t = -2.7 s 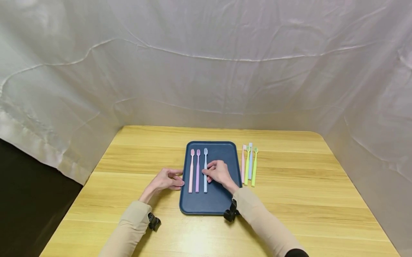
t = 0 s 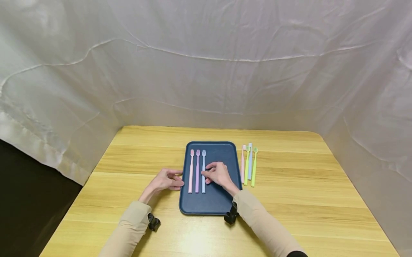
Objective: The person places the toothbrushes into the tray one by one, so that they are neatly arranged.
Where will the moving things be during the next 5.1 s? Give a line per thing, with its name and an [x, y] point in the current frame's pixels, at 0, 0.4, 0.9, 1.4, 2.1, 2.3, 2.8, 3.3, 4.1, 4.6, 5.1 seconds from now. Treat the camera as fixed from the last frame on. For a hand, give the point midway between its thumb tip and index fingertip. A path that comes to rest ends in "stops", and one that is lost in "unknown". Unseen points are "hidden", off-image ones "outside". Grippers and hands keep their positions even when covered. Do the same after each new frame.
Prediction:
right hand: [204, 171] [206, 170] [213, 169] [225, 166] [250, 163] [254, 164] [254, 165] [255, 165] stops

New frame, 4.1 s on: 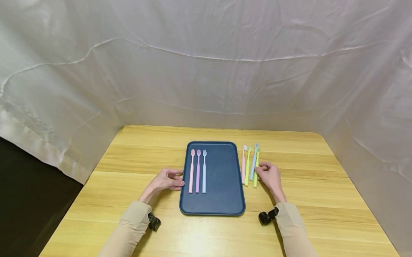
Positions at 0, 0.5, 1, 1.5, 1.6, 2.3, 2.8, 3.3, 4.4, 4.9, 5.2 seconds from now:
lime green toothbrush: [257, 168] [257, 168] [257, 169] [259, 168] [259, 168] [257, 168] [250, 168] [236, 168] [219, 170] [216, 170] [214, 171]
right hand: [258, 166] [257, 167] [258, 168] [259, 167] [259, 167] [257, 168] [250, 167] [237, 166] [220, 169] [216, 170] [214, 170]

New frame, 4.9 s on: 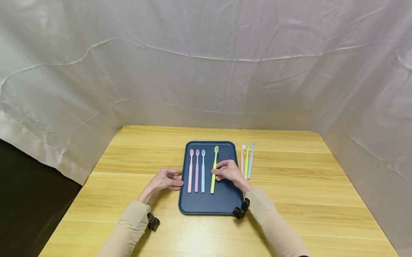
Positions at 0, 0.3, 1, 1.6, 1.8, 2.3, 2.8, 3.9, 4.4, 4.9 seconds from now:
right hand: [215, 170] [213, 170] [211, 171] [210, 171] [210, 171] [210, 170] [210, 170] [209, 170] [211, 169] [229, 164]

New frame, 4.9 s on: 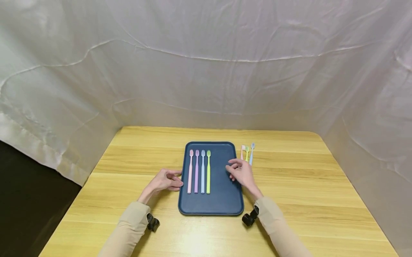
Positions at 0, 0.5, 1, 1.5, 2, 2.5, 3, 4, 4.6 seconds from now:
right hand: [228, 165] [248, 162] [249, 163] [251, 163] [252, 164] [253, 168] stops

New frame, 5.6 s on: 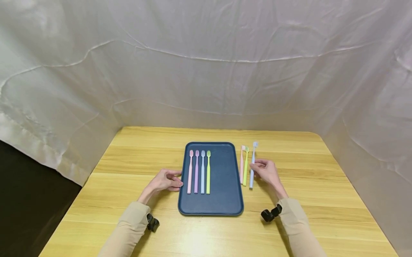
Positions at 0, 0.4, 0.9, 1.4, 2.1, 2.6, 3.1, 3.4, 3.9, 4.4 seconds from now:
light blue toothbrush: [253, 165] [248, 165] [240, 165] [231, 166] [224, 168] [220, 170] [218, 171] [217, 171] stops
right hand: [252, 164] [247, 164] [239, 165] [231, 166] [223, 168] [219, 170] [218, 170] stops

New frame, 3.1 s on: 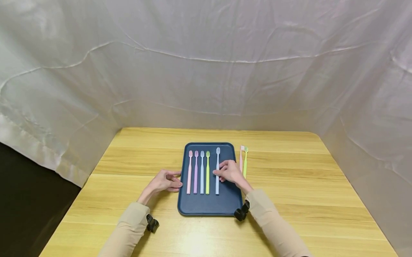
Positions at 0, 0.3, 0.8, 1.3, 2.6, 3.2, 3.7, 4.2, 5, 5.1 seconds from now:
right hand: [217, 170] [216, 170] [215, 171] [215, 171] [215, 170] [239, 162] [246, 163] [247, 164] stops

